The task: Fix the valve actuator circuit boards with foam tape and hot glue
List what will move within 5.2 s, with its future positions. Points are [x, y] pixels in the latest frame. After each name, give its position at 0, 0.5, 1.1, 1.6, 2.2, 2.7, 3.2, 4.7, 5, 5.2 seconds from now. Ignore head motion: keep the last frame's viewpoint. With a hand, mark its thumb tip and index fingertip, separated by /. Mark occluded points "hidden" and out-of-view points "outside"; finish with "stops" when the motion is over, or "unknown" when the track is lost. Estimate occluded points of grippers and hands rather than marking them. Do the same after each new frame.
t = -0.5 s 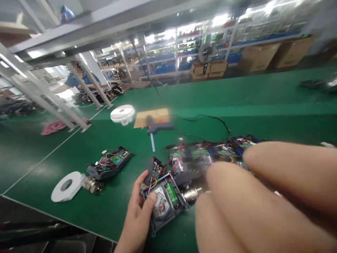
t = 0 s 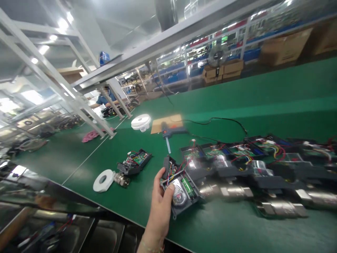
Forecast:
open black valve actuator with circuit board: [180, 188] [178, 192] [179, 198] [181, 198] [180, 201] [179, 198] [176, 196] hidden [179, 194] [176, 195]
left hand: [172, 181]/[163, 169] [170, 185]/[163, 168] [170, 193]/[165, 174] [172, 192]/[163, 176] [169, 192]/[159, 176] [168, 192]/[165, 177] [168, 193]/[167, 175] unknown

